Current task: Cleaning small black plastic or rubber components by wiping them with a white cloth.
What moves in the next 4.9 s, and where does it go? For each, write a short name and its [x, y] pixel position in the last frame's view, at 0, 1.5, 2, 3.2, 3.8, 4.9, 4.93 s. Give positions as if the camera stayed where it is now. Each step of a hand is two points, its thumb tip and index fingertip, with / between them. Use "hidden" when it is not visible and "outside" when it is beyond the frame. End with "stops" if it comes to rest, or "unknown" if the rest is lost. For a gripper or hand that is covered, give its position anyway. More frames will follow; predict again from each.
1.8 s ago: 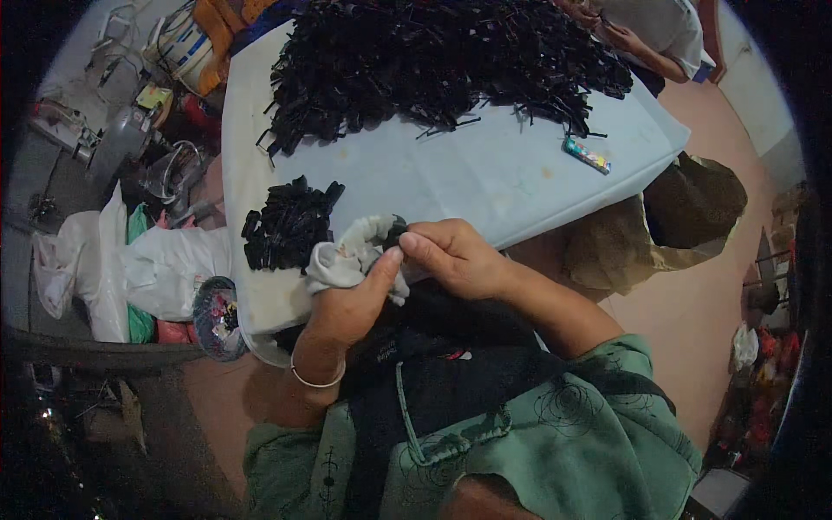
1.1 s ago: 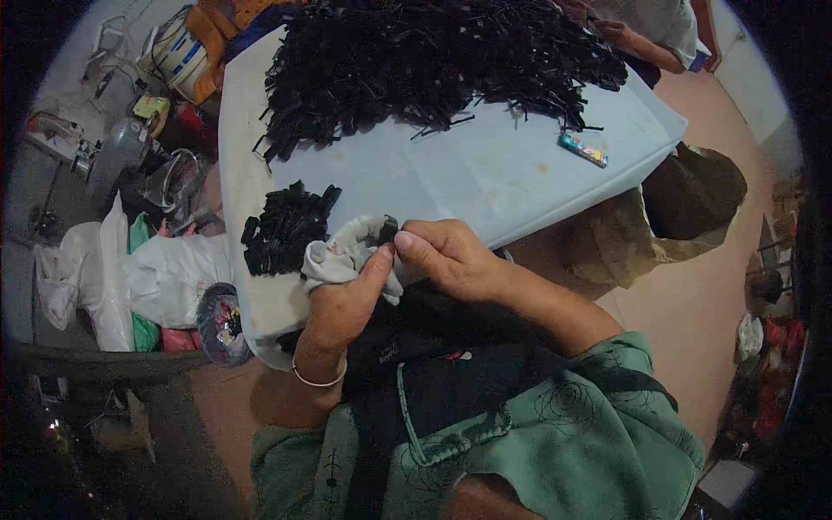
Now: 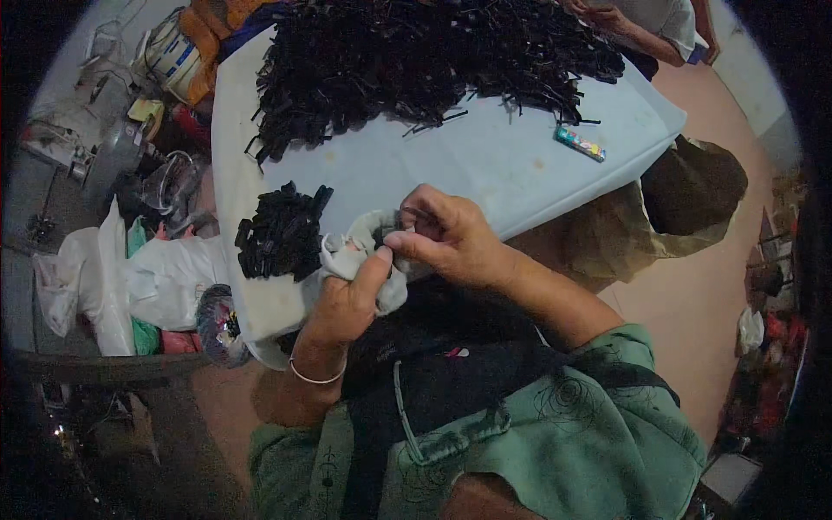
white cloth: [354, 251] [229, 193] [286, 98] [328, 179] [330, 178] [286, 215] [281, 215]
bunch of black plastic components: hidden hidden [337, 120] [420, 172] [424, 158] stops
left hand: [387, 252]/[393, 227] [260, 183]/[254, 161] [333, 83]/[331, 89] [363, 167]/[366, 154] [368, 161]/[365, 149] [304, 184]/[310, 172] [309, 188]/[313, 178]
right hand: [400, 230]/[406, 228] [468, 167]/[473, 183] [453, 181]/[460, 188] [446, 211]/[450, 203] [385, 213]/[392, 183] [369, 222]/[374, 197] [370, 213]/[378, 187]

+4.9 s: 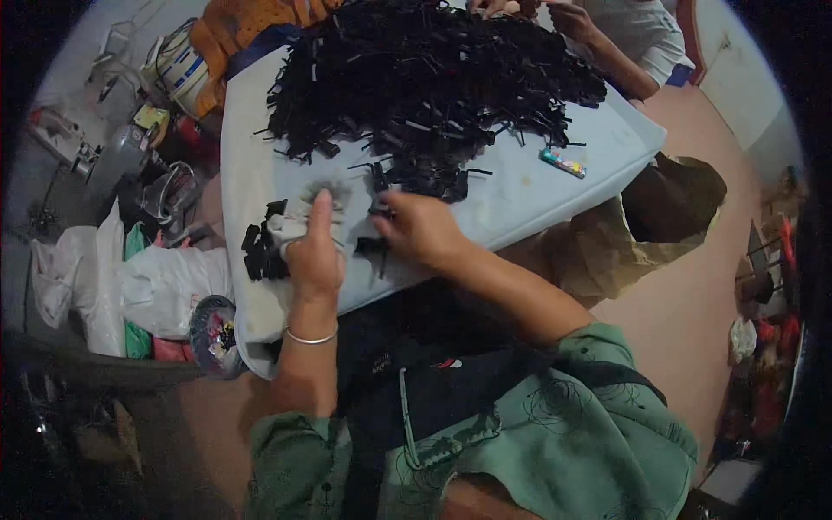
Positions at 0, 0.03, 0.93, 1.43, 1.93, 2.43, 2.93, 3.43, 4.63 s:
white cloth: [299, 218] [294, 219] [338, 240] [353, 292] [331, 303] [328, 303] [335, 298] [324, 301] [239, 289]
small black plastic component: hidden hidden [408, 204] [391, 272] [363, 281] [362, 281] [357, 282] [340, 288] hidden
left hand: [318, 191]/[324, 182] [322, 196]/[325, 188] [378, 236]/[374, 210] [392, 289]/[389, 265] [373, 299]/[370, 282] [367, 291]/[355, 270] [359, 294]/[360, 274] [351, 305]/[345, 289] [255, 272]/[253, 255]
right hand: [373, 233]/[379, 210] [375, 224]/[382, 201] [412, 213]/[419, 199] [388, 323]/[393, 299] [376, 287]/[394, 284] [372, 283]/[383, 293] [373, 280]/[376, 277] [349, 296]/[363, 299] [372, 296]/[378, 284]

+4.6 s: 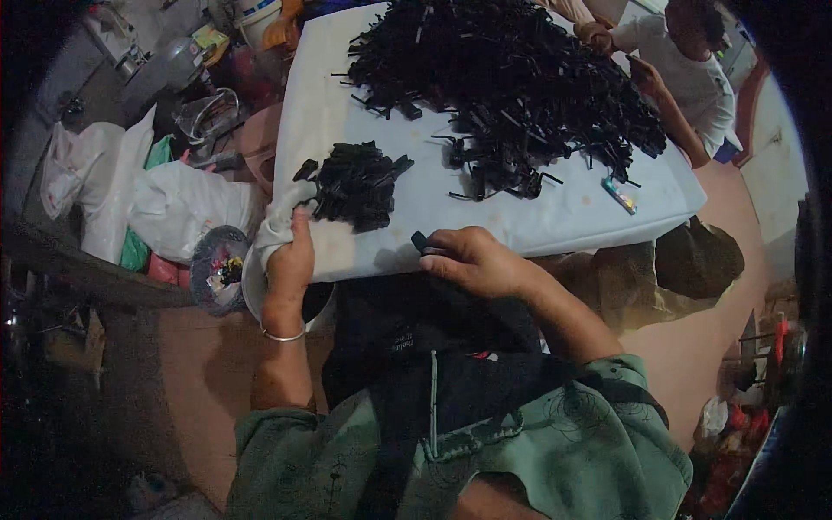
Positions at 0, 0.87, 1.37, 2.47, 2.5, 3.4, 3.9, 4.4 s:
white cloth: [279, 221] [280, 236] [370, 254] [406, 265] [403, 266] [386, 244] [395, 251] [355, 216]
small black plastic component: [422, 243] [422, 251] [444, 247] [437, 261] [437, 261] [416, 233] [423, 248] hidden
left hand: [303, 208]/[305, 190] [311, 219]/[304, 194] [415, 252]/[411, 240] [449, 280]/[455, 263] [447, 275]/[452, 257] [421, 248]/[421, 235] [428, 263]/[433, 239] [389, 216]/[394, 180]
right hand: [426, 262]/[430, 254] [424, 272]/[433, 264] [446, 234]/[445, 239] [448, 252]/[472, 252] [449, 249]/[467, 254] [457, 265]/[456, 250] [446, 265]/[451, 267] [462, 225]/[468, 223]

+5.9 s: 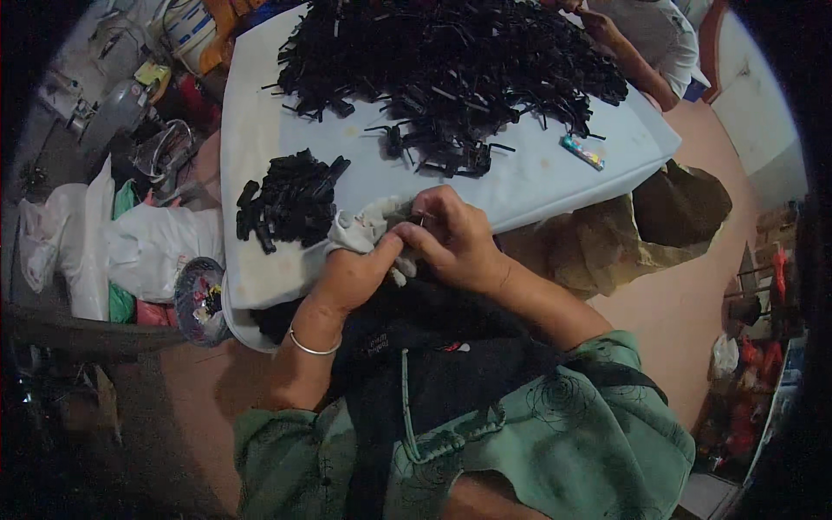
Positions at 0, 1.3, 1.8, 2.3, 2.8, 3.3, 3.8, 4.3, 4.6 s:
white cloth: [363, 226] [361, 235] [363, 241] [367, 253] [249, 232] [385, 247] [357, 217] [358, 230] [364, 239]
small black plastic component: [408, 221] [391, 226] [392, 230] [395, 237] hidden hidden hidden hidden hidden
small black plastic component: hidden hidden hidden hidden [452, 171] [405, 220] [405, 205] [396, 212] [401, 215]
left hand: [400, 236]/[405, 210] [393, 239]/[394, 218] [401, 244]/[406, 217] [393, 256]/[395, 236] [281, 202]/[278, 176] [381, 206]/[393, 205] [393, 218]/[394, 201] [401, 230]/[398, 214] [406, 232]/[401, 213]
right hand: [406, 234]/[419, 215] [415, 240]/[420, 235] [408, 238]/[419, 248] [406, 246]/[411, 257] [465, 189]/[473, 183] [440, 234]/[438, 216] [409, 245]/[428, 228] [415, 221]/[425, 226] [405, 221]/[410, 240]

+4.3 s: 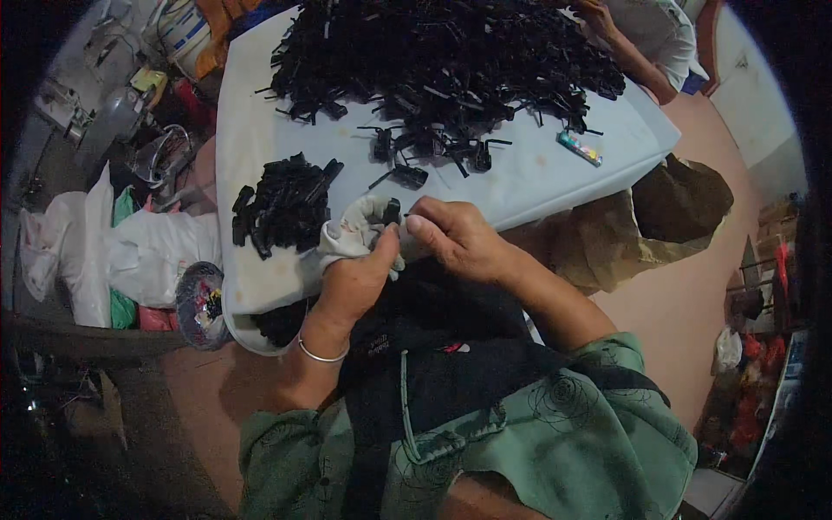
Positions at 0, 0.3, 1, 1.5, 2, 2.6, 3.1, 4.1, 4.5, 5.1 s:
white cloth: [354, 231] [359, 241] [353, 234] [362, 241] [294, 224] [363, 222] [361, 223] [363, 238] [367, 237] [359, 235]
small black plastic component: [410, 175] [410, 175] [410, 175] [410, 175] [407, 175] [412, 217] [413, 209] [410, 216] [416, 219] [398, 218]
left hand: [396, 231]/[393, 215] [401, 233]/[396, 214] [389, 230]/[391, 214] [388, 244]/[387, 232] [321, 211]/[323, 173] [403, 232]/[399, 212] [401, 222]/[399, 200] [400, 235]/[401, 215] [416, 235]/[411, 210] [405, 227]/[399, 206]
right hand: [410, 221]/[421, 227] [399, 222]/[406, 241] [411, 235]/[412, 233] [398, 233]/[413, 245] [407, 198]/[419, 178] [419, 233]/[417, 199] [402, 279]/[400, 257] [416, 229]/[427, 237] [415, 223]/[427, 229] [417, 221]/[419, 236]

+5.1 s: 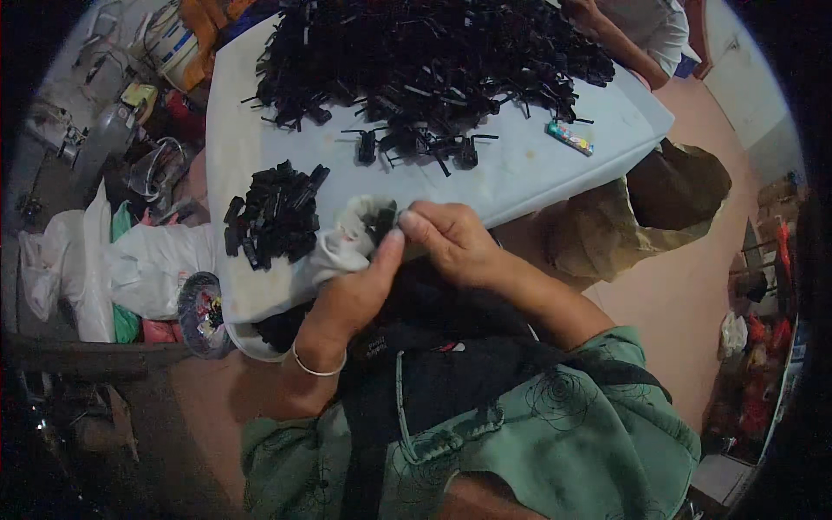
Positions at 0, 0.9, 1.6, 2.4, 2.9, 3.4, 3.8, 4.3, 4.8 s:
white cloth: [347, 240] [360, 246] [313, 224] [362, 241] [358, 244] [352, 240] [355, 249] [337, 230] [355, 238]
small black plastic component: hidden hidden hidden [407, 212] [397, 216] [392, 219] [394, 225] [370, 216] [386, 226]
left hand: [392, 231]/[386, 209] [389, 246]/[390, 230] [347, 205]/[338, 174] [401, 230]/[397, 206] [394, 236]/[388, 211] [396, 234]/[392, 215] [396, 240]/[393, 227] [385, 225]/[376, 213] [385, 237]/[387, 214]
right hand: [404, 224]/[408, 238] [403, 245]/[412, 245] [443, 197]/[449, 189] [407, 218]/[413, 233] [398, 221]/[401, 246] [403, 220]/[400, 249] [397, 225]/[399, 253] [411, 226]/[406, 230] [408, 242]/[411, 238]

